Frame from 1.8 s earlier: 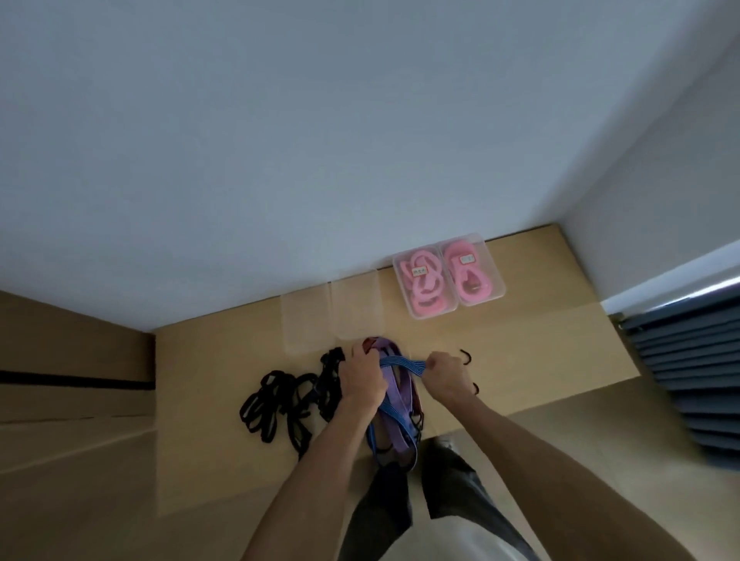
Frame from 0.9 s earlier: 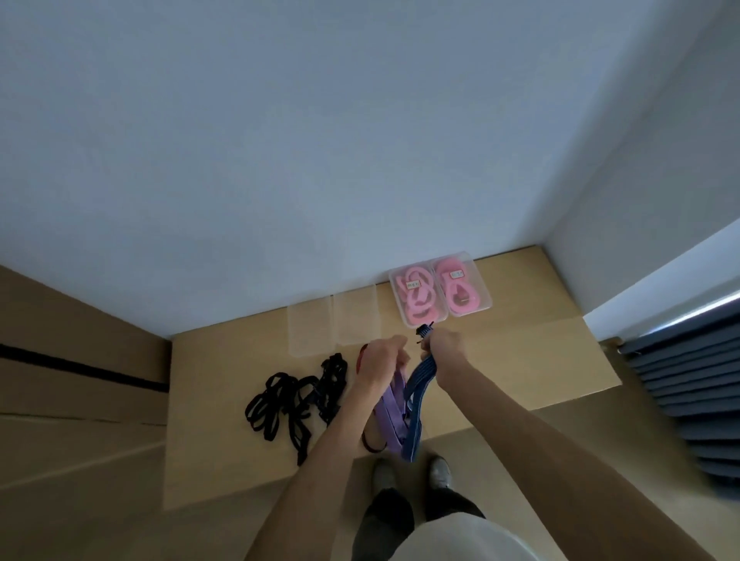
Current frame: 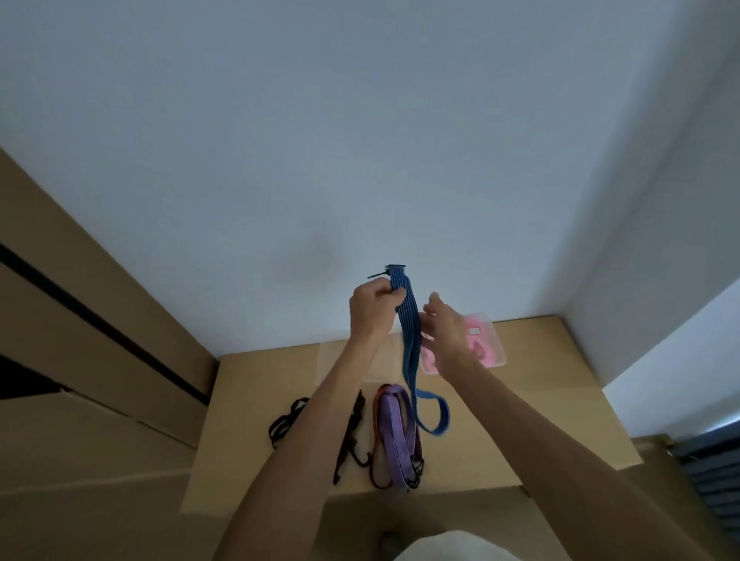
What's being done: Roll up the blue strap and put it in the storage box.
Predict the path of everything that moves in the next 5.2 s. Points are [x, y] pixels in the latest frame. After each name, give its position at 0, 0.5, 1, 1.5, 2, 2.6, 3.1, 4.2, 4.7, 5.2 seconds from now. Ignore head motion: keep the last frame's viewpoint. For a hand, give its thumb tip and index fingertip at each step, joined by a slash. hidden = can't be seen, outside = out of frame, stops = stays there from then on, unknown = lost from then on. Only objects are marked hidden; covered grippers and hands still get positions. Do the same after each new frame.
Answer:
blue striped strap with hooks: [412, 341] [416, 352] [420, 359] [420, 359] [431, 338] [417, 336] [401, 339] [405, 344] [404, 359] [401, 336]
left hand: [399, 293]/[397, 304] [397, 316]/[398, 324] [408, 298]/[414, 292] [373, 293]/[378, 291] [385, 283]/[383, 311] [387, 286]/[389, 308] [349, 294]/[352, 302] [366, 297]/[371, 301] [361, 318]/[364, 318] [357, 288]/[367, 295]
right hand: [430, 301]/[416, 309] [428, 313]/[426, 311] [440, 377]/[439, 376] [388, 315]/[394, 322] [400, 277]/[391, 272] [406, 293]/[396, 293] [386, 296]/[376, 298] [385, 294]/[380, 300] [371, 317]/[369, 303] [376, 295]/[365, 303]

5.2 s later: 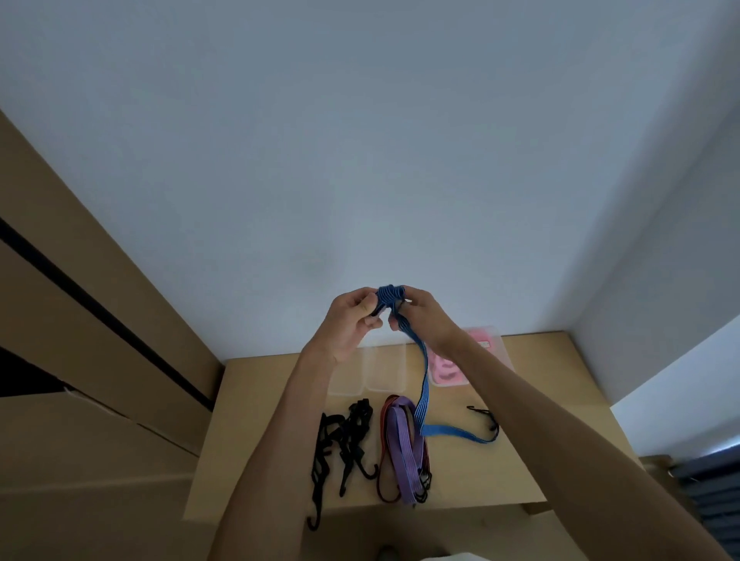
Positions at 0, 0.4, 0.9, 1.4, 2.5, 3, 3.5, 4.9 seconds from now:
blue striped strap with hooks: [421, 347] [379, 334] [379, 288] [405, 301] [374, 281] [399, 280] [381, 246] [369, 249]
left hand: [378, 298]/[388, 305] [366, 269]/[370, 272] [361, 282]/[361, 281] [387, 300]/[402, 296] [357, 287]/[360, 285] [384, 281]/[393, 277] [369, 252]/[372, 253] [353, 251]/[356, 247]
right hand: [397, 305]/[385, 312] [374, 313]/[374, 303] [394, 302]/[383, 293] [405, 279]/[396, 284] [384, 294]/[383, 283] [395, 257]/[388, 260] [385, 268]/[384, 277] [384, 287]/[384, 294]

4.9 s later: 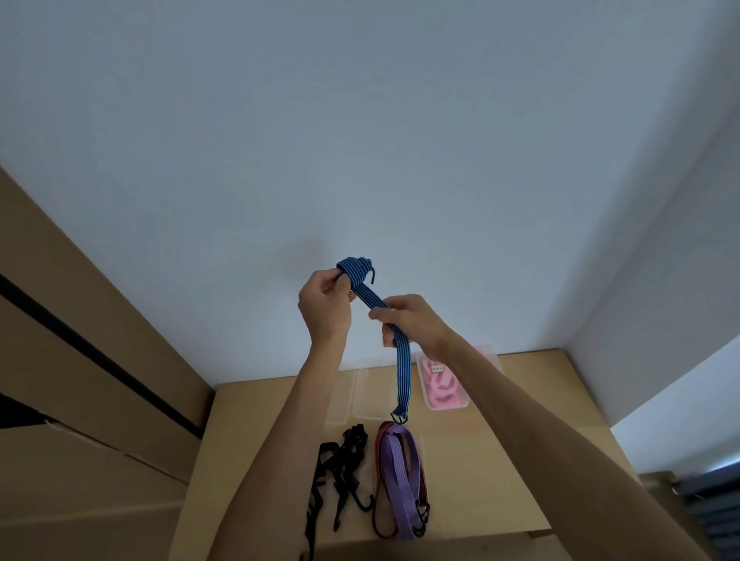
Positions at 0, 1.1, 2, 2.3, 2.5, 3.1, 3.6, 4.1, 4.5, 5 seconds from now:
blue striped strap with hooks: [358, 278] [386, 300] [380, 312] [402, 318] [395, 297] [357, 315] [376, 322] [372, 331] [372, 313] [374, 299]
left hand: [343, 279]/[346, 275] [376, 307]/[366, 292] [358, 313]/[367, 297] [381, 318]/[392, 294] [379, 303]/[377, 280] [339, 316]/[343, 295] [365, 325]/[373, 310] [368, 335]/[378, 319] [368, 321]/[366, 300] [361, 316]/[347, 305]
right hand: [374, 316]/[375, 323] [397, 303]/[379, 305] [386, 287]/[382, 294] [400, 291]/[400, 308] [404, 302]/[388, 302] [376, 326]/[371, 308] [392, 301]/[379, 308] [390, 306]/[385, 319] [392, 320]/[388, 318] [391, 307]/[397, 307]

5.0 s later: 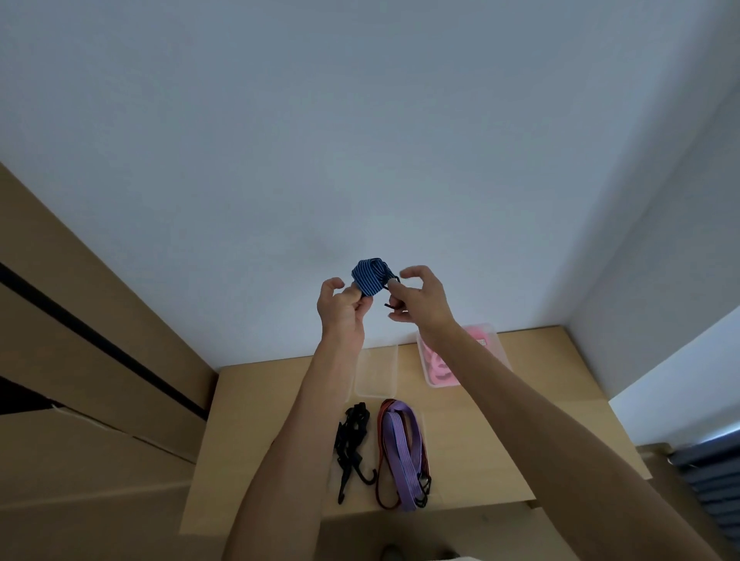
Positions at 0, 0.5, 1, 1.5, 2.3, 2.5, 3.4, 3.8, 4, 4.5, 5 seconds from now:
blue striped strap with hooks: [372, 276] [400, 284] [376, 267] [367, 273] [370, 263] [368, 264] [363, 269] [366, 263] [372, 269] [372, 277] [372, 277]
left hand: [360, 294]/[346, 283] [392, 299]/[402, 281] [363, 280]/[360, 253] [358, 276]/[351, 262] [361, 275]/[358, 255] [363, 276]/[357, 256] [360, 282]/[350, 264] [365, 275]/[354, 270] [363, 282]/[359, 279] [368, 289]/[362, 277] [368, 281]/[368, 271]
right hand: [390, 284]/[396, 284] [415, 284]/[412, 278] [383, 293]/[375, 295] [385, 286]/[376, 288] [393, 249]/[385, 256] [390, 248]/[382, 256] [378, 256]/[387, 268] [365, 269]/[376, 252] [371, 272]/[381, 253] [387, 259]/[381, 256] [384, 255]/[380, 261]

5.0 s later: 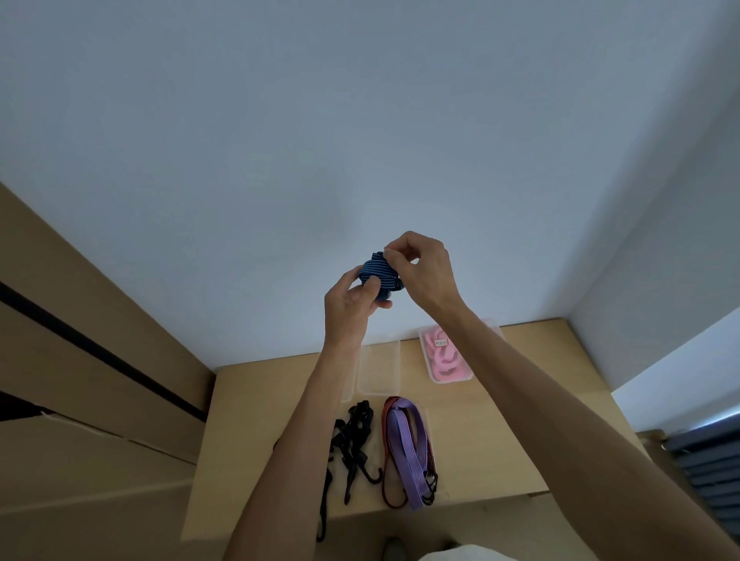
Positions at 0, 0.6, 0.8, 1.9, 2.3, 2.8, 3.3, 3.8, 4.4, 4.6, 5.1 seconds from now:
blue striped strap with hooks: [380, 275] [378, 286] [379, 291] [383, 350] [372, 348] [381, 351] stops
purple strap with hooks: [408, 452] [408, 452] [408, 452] [408, 452] [408, 452] [408, 452] [408, 452] [408, 452] [409, 449] [407, 452] [407, 419]
left hand: [376, 280]/[376, 269] [363, 289]/[375, 294] [368, 302]/[379, 291] [379, 355]/[379, 362] [368, 344]/[364, 358] [367, 361]/[374, 343] [381, 364]/[369, 353] [374, 364]/[371, 349] [384, 414]/[380, 415] [388, 426]/[382, 421] [403, 390]/[412, 401]
right hand: [393, 252]/[389, 258] [380, 294]/[382, 266] [380, 293]/[385, 275] [390, 352]/[390, 336] [387, 355]/[379, 346] [391, 358]/[387, 342] [390, 363]/[389, 344] [394, 355]/[395, 339] [413, 397]/[411, 399] [400, 433]/[407, 428] [408, 387]/[410, 386]

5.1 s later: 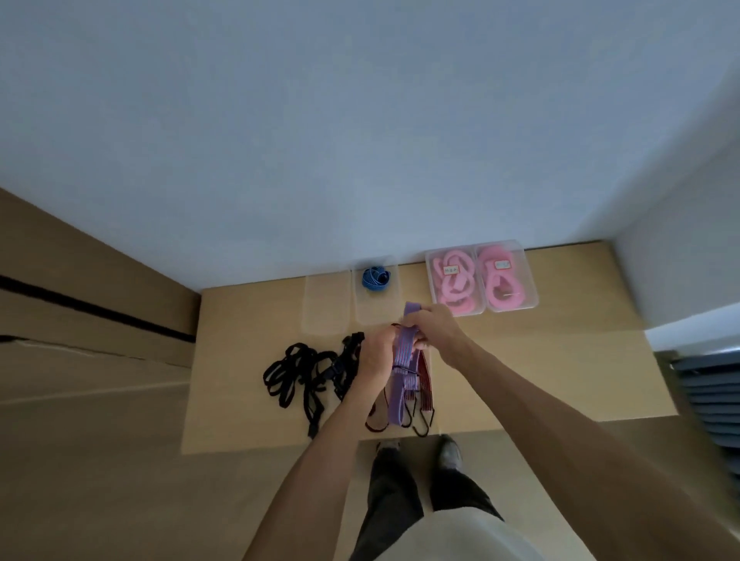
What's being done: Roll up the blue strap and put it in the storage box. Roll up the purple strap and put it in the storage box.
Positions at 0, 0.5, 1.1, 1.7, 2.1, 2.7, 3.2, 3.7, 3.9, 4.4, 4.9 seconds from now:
purple strap with hooks: [404, 361] [410, 337] [382, 340] [387, 316] [396, 341] [398, 350] [433, 362] [426, 327] [413, 334] [419, 345] [444, 328]
left hand: [399, 332]/[410, 344] [406, 335]/[408, 337] [369, 287]/[377, 278] [367, 288]/[370, 276] [384, 287]/[397, 285] [342, 267]/[352, 269] [371, 279]/[381, 259] [359, 274]/[360, 301] [367, 256]/[382, 263] [327, 243]/[343, 255] [370, 291]/[368, 311]
right hand: [405, 329]/[408, 328] [423, 287]/[417, 306] [390, 289]/[392, 323] [403, 312]/[396, 319] [397, 309]/[399, 324] [421, 350]/[428, 347] [406, 288]/[412, 264] [380, 245]/[359, 244] [377, 236]/[369, 241] [368, 274]/[358, 285] [398, 275]/[384, 269]

